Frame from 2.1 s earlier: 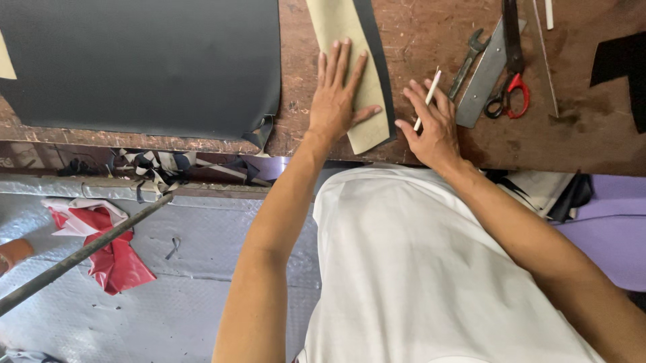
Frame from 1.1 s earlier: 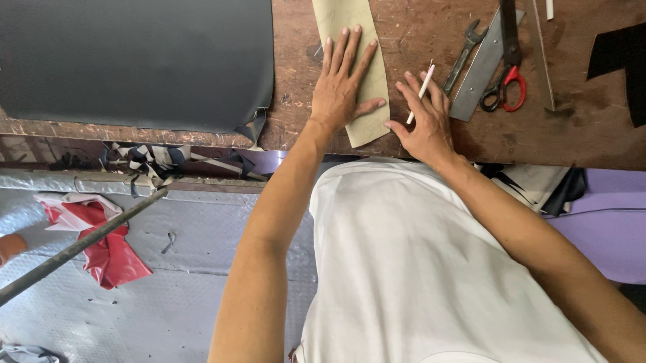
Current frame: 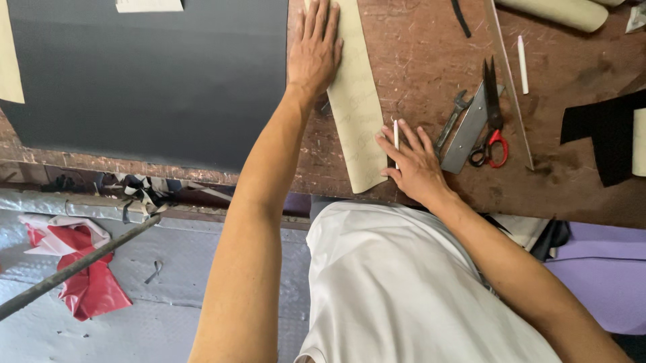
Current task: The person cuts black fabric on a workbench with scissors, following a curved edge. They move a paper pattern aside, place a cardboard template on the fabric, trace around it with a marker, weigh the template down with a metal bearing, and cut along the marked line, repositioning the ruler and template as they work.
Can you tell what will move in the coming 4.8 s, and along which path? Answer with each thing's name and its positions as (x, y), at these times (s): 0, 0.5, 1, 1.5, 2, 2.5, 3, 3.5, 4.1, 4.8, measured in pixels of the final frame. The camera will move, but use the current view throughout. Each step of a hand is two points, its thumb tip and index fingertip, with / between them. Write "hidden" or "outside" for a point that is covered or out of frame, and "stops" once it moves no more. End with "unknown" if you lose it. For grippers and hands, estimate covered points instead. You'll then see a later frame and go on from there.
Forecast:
beige pattern template: (351, 86) (350, 89) (353, 96) (353, 96) (353, 96) (350, 83) (372, 80) (363, 78) (0, 99) (199, 55)
white marking pencil: (396, 141) (395, 142) (396, 144) (402, 144) (456, 51) (431, 54) stops
newspaper pattern piece: (149, 5) (149, 5) (149, 5) (149, 5) (149, 5) (149, 5) (149, 5) outside outside outside
right hand: (383, 174)/(378, 137) (384, 175)/(378, 138) (387, 172)/(381, 135) (398, 153)/(394, 116) (443, 59)/(450, 32) (391, 125)/(402, 88) (430, 137)/(445, 113) (480, 141)/(481, 131) (354, 78)/(332, 75) (313, 122)/(314, 75)

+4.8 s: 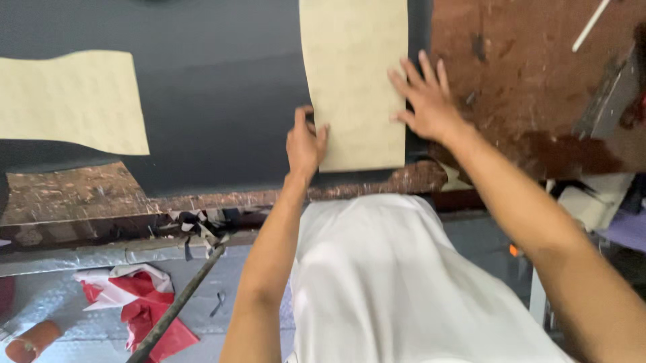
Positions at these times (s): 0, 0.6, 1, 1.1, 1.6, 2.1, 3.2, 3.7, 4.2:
beige pattern template: (356, 71) (360, 74) (365, 68) (368, 66) (370, 75) (372, 79) (373, 59) (381, 53) (385, 62)
left hand: (326, 128)/(311, 110) (329, 132)/(311, 105) (335, 137)/(314, 96) (335, 136)/(317, 93) (335, 138)/(318, 90) (334, 138)/(317, 87) (336, 141)/(319, 91) (361, 127)/(345, 79) (375, 116)/(360, 67)
right hand: (393, 121)/(391, 74) (395, 114)/(396, 62) (395, 111)/(397, 58) (396, 110)/(398, 57) (397, 108)/(400, 54) (395, 107)/(399, 52) (583, 106)/(614, 99) unknown

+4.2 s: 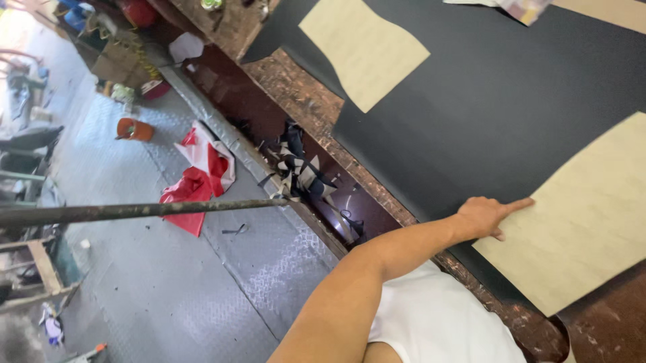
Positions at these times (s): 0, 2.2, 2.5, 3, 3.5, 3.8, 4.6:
red and black scissors: outside outside outside outside outside outside (501, 351)
round metal bearing: hidden hidden (388, 86) (634, 142) hidden hidden hidden
right hand: (631, 304)/outside outside outside outside outside outside outside/(456, 361)

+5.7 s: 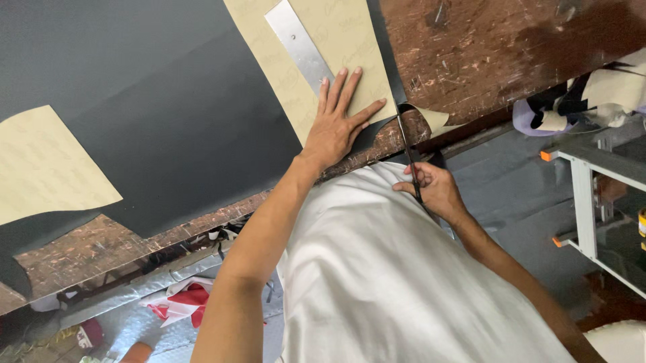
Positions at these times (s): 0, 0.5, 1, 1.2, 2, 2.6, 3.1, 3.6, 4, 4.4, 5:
red and black scissors: (409, 156) (404, 153) (403, 147) (401, 138) (398, 124) (394, 109) (391, 97) (393, 87) (396, 79) (396, 69) (398, 58)
left hand: (367, 123)/(385, 99) (364, 124)/(380, 97) (364, 125)/(375, 92) (364, 125)/(375, 91) (365, 129)/(370, 91) (368, 131)/(370, 94) (370, 132)/(371, 98) (374, 135)/(375, 106) (377, 137)/(376, 104) (379, 139)/(378, 106) (383, 142)/(383, 112)
right hand: (395, 187)/(406, 177) (391, 185)/(403, 176) (388, 176)/(399, 168) (387, 169)/(397, 161) (382, 158)/(393, 149) (379, 142)/(387, 135) (377, 131)/(383, 122) (377, 118)/(383, 108) (378, 110)/(385, 101) (379, 100)/(387, 91) (380, 89)/(386, 81)

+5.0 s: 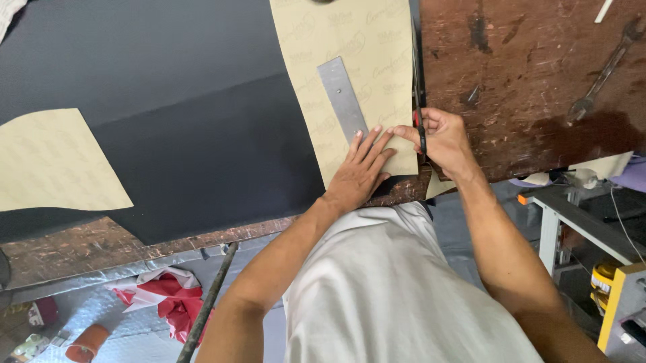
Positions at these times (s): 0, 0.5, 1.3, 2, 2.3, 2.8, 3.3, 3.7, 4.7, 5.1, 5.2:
red and black scissors: (418, 106) (420, 105) (423, 70) (422, 58) (422, 40) (432, 25) (472, 135) (464, 122) (459, 119) (451, 119) (441, 119)
left hand: (388, 176)/(393, 149) (388, 178)/(395, 150) (390, 182)/(397, 154) (389, 187)/(396, 160) (390, 187)/(397, 162) (397, 178)/(402, 153) (398, 171)/(390, 161) (408, 135)/(414, 131) (407, 126)/(408, 121) (414, 123)/(416, 119) (416, 123)/(418, 118)
right hand: (396, 130)/(402, 122) (400, 129)/(405, 119) (402, 97)/(412, 89) (400, 83)/(411, 75) (399, 68)/(410, 61) (411, 53)/(419, 49) (498, 163)/(485, 153) (504, 144)/(493, 130) (491, 143)/(485, 124) (480, 143)/(474, 126) (473, 142)/(468, 126)

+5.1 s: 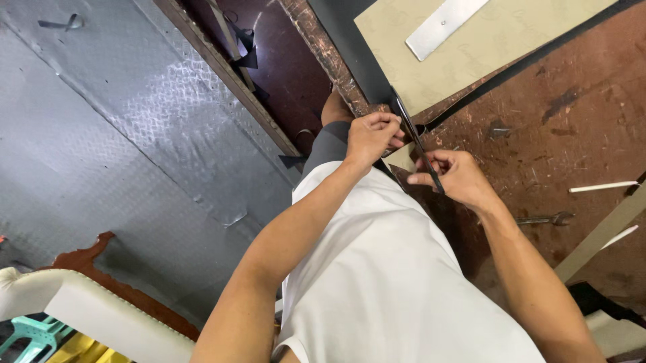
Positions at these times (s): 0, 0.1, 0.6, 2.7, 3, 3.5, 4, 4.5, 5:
red and black scissors: (420, 147) (417, 138) (416, 119) (570, 108) (560, 96) (570, 90) (568, 91) (579, 68) (587, 46)
left hand: (398, 121)/(400, 123) (399, 122)/(401, 123) (407, 126)/(408, 128) outside outside outside outside outside (559, 1)/outside
right hand: (410, 180)/(418, 170) (408, 175)/(417, 165) (408, 157)/(413, 148) (542, 138)/(554, 133) (541, 130)/(540, 123) (551, 127)/(550, 114) (549, 129)/(551, 122) (562, 109)/(563, 102) (568, 89)/(575, 80)

